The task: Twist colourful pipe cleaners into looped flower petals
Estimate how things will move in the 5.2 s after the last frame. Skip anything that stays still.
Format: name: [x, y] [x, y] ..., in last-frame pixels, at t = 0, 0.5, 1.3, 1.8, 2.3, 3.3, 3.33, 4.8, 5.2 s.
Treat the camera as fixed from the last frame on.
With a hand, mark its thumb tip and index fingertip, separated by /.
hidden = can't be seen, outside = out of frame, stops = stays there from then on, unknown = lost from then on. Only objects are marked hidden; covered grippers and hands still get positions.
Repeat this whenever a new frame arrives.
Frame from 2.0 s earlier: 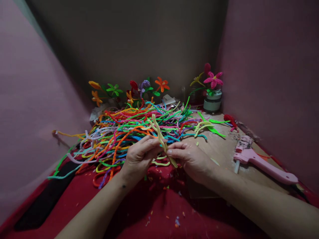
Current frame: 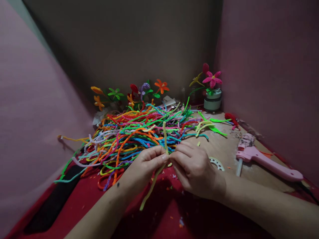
pale yellow pipe cleaner petal: [165, 159] [165, 146] [170, 162] [171, 162] [169, 166] [168, 162] [168, 163] [174, 142] [171, 146]
left hand: [169, 156]/[166, 165] [168, 154]/[166, 157] [165, 154]/[165, 162] [168, 154]/[167, 160] [162, 150]/[161, 156] [163, 149]/[161, 160] [163, 149]/[160, 160] [179, 168]/[181, 169] [166, 160]/[171, 155]
right hand: [174, 160]/[172, 167] [172, 153]/[169, 160] [170, 158]/[169, 163] [170, 158]/[171, 163] [163, 161]/[166, 171] [164, 163]/[169, 178] [164, 163]/[168, 178] [172, 151]/[176, 156] [171, 154]/[174, 157]

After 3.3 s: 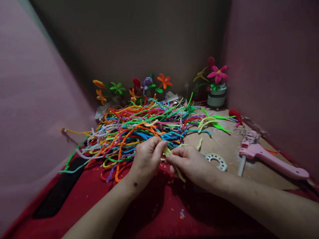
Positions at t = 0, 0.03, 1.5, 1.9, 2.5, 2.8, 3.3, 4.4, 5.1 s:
pale yellow pipe cleaner petal: [170, 157] [170, 157] [176, 136] [174, 140] [172, 138] [172, 138] [173, 142] [178, 139] [175, 142]
left hand: [166, 143]/[163, 154] [165, 143]/[163, 154] [181, 162]/[184, 164] [169, 154]/[174, 149] [172, 156]/[178, 156] [173, 158]/[179, 158] [168, 151]/[169, 156] [170, 154]/[177, 148] [177, 152]/[173, 150]
right hand: [166, 157]/[171, 171] [166, 157]/[171, 171] [175, 146]/[179, 150] [174, 149]/[176, 152] [174, 145]/[177, 150] [175, 145]/[178, 149] [174, 148]/[181, 151] [176, 147]/[178, 148] [173, 152]/[173, 153]

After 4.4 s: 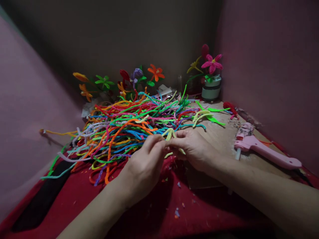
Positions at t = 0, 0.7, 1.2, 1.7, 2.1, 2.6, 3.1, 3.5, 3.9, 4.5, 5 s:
pale yellow pipe cleaner petal: [170, 136] [166, 140] [167, 139] [166, 144] [167, 142] [168, 140] [168, 139] [161, 134] [162, 134] [163, 138] [162, 138]
left hand: [162, 153]/[169, 145] [169, 150]/[164, 148] [164, 152]/[167, 145] [166, 157]/[170, 140] [167, 161]/[170, 153] [168, 149]/[166, 154] [166, 147]/[164, 155] [161, 143]/[158, 148] [163, 145]/[161, 149] [159, 149]/[160, 149] [161, 149]/[160, 150]
right hand: [168, 145]/[171, 145] [165, 150]/[165, 151] [163, 145]/[167, 147] [167, 150]/[168, 151] [168, 147]/[170, 148] [167, 141]/[172, 146] [165, 139]/[171, 147] [164, 142]/[168, 148] [166, 135]/[170, 139] [164, 147]/[164, 151] [165, 146]/[166, 151]

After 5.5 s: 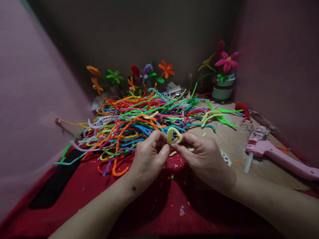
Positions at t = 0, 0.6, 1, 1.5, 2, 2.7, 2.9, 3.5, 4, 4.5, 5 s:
pale yellow pipe cleaner petal: [172, 135] [174, 135] [173, 134] [174, 135] [176, 138] [177, 143] [175, 144] [174, 139] [174, 139] [171, 144] [171, 143]
left hand: [170, 147]/[169, 147] [171, 147]/[172, 147] [172, 145]/[172, 146] [172, 142]/[173, 143] [175, 147]/[173, 151] [174, 149]/[171, 156] [172, 146]/[168, 153] [173, 144]/[173, 147] [176, 141]/[175, 146] [174, 140]/[174, 143] [174, 140]/[173, 144]
right hand: [176, 145]/[177, 150] [175, 143]/[176, 149] [174, 144]/[173, 144] [174, 142]/[176, 143] [171, 144]/[180, 144] [173, 155]/[176, 148] [171, 156]/[175, 146] [172, 145]/[177, 137] [172, 143]/[177, 143] [171, 146]/[176, 149] [171, 143]/[177, 150]

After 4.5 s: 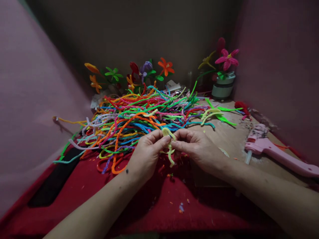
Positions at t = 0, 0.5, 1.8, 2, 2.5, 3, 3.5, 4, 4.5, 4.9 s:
pale yellow pipe cleaner petal: [170, 141] [170, 141] [172, 139] [172, 138] [171, 145] [171, 148] [172, 153] [172, 152] [172, 149] [174, 139]
left hand: [173, 138]/[173, 141] [173, 138]/[172, 142] [175, 146]/[173, 150] [174, 143]/[175, 134] [173, 140]/[172, 144] [173, 142]/[171, 145] [175, 146]/[173, 146] [170, 137]/[167, 144] [170, 134]/[168, 137] [176, 141]/[169, 148]
right hand: [171, 143]/[175, 147] [170, 141]/[177, 148] [170, 139]/[176, 147] [169, 140]/[176, 148] [168, 152]/[173, 156] [169, 152]/[173, 157] [175, 160]/[175, 158] [171, 157]/[178, 159] [170, 149]/[174, 152] [172, 139]/[176, 146]

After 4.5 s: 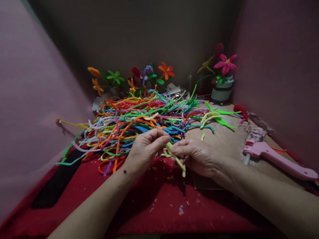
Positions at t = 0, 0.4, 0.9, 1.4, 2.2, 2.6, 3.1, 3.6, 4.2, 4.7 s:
pale yellow pipe cleaner petal: [172, 152] [174, 142] [172, 143] [173, 151] [172, 150] [173, 149] [172, 150] [170, 151] [173, 143] [180, 134]
left hand: [170, 138]/[169, 140] [176, 145]/[169, 151] [171, 140]/[172, 141] [170, 142]/[171, 147] [169, 140]/[170, 146] [170, 139]/[170, 140] [171, 143]/[169, 150] [172, 139]/[169, 146] [174, 146]/[171, 151] [162, 131]/[164, 138]
right hand: [170, 152]/[174, 155] [172, 143]/[176, 149] [168, 144]/[175, 151] [167, 150]/[176, 160] [168, 151]/[176, 160] [168, 150]/[177, 158] [168, 153]/[176, 161] [170, 147]/[168, 153] [170, 144]/[174, 150] [176, 132]/[177, 139]

